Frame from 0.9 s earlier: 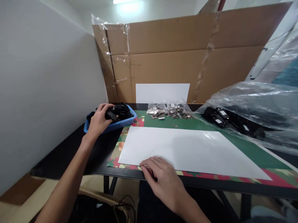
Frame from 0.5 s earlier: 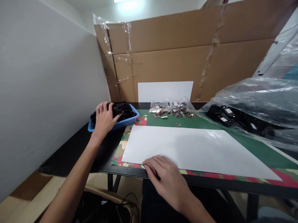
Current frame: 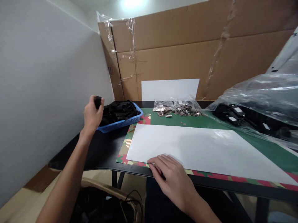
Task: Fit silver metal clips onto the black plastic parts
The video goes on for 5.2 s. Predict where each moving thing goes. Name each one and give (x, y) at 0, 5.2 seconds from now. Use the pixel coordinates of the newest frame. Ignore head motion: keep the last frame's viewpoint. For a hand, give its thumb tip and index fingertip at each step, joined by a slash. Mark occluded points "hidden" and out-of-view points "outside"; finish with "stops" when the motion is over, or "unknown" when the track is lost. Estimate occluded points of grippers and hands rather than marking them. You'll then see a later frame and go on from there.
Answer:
black plastic part: (97, 102) (81, 133)
left hand: (103, 100)/(100, 100) (53, 216)/(67, 208)
right hand: (152, 164)/(149, 168) (150, 165)/(148, 160)

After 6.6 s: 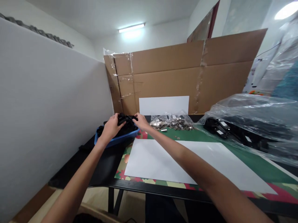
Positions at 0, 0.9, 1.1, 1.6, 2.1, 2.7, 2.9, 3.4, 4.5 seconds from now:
blue plastic basket: (117, 134) (117, 134) (117, 134) (117, 134) (117, 134) (117, 134) (117, 131) (120, 129) (128, 129)
black plastic part: (84, 148) (84, 148) (84, 148) (84, 148) (86, 148) (88, 149) (94, 145) hidden hidden
bunch of black plastic parts: (126, 121) (120, 124) stops
black plastic part: hidden (128, 144) (128, 144) (128, 144) (113, 155) (126, 143) (126, 143) (126, 143) hidden
left hand: (125, 122)/(121, 117) (114, 125)/(115, 118) (106, 127)/(110, 121) (108, 149)/(102, 143) (91, 153)/(91, 147) (95, 145)/(93, 146) (100, 142)/(99, 142) (103, 138)/(104, 132) (108, 137)/(109, 134)
right hand: (134, 119)/(133, 117) (131, 119)/(131, 123) (131, 120)/(132, 118) (119, 158)/(120, 147) (117, 159)/(120, 156) (128, 138)/(129, 139) (126, 137)/(128, 136) (132, 133)/(131, 132) (151, 131)/(148, 130)

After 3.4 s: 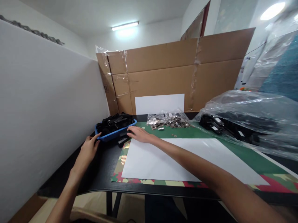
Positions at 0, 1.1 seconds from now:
blue plastic basket: (115, 129) (124, 129)
right hand: (128, 133)/(127, 132) (148, 130)/(145, 129)

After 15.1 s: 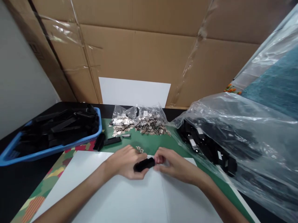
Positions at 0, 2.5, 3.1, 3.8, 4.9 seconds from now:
black plastic part: (144, 164) hidden (155, 194) (146, 188) (143, 155)
left hand: (144, 169)/(140, 164) outside (152, 200)/(149, 192) (154, 193)/(151, 183) (137, 149)/(140, 165)
right hand: (156, 166)/(158, 165) (147, 175)/(149, 172) (150, 168)/(151, 170) (152, 179)/(146, 175) (164, 182)/(157, 169)

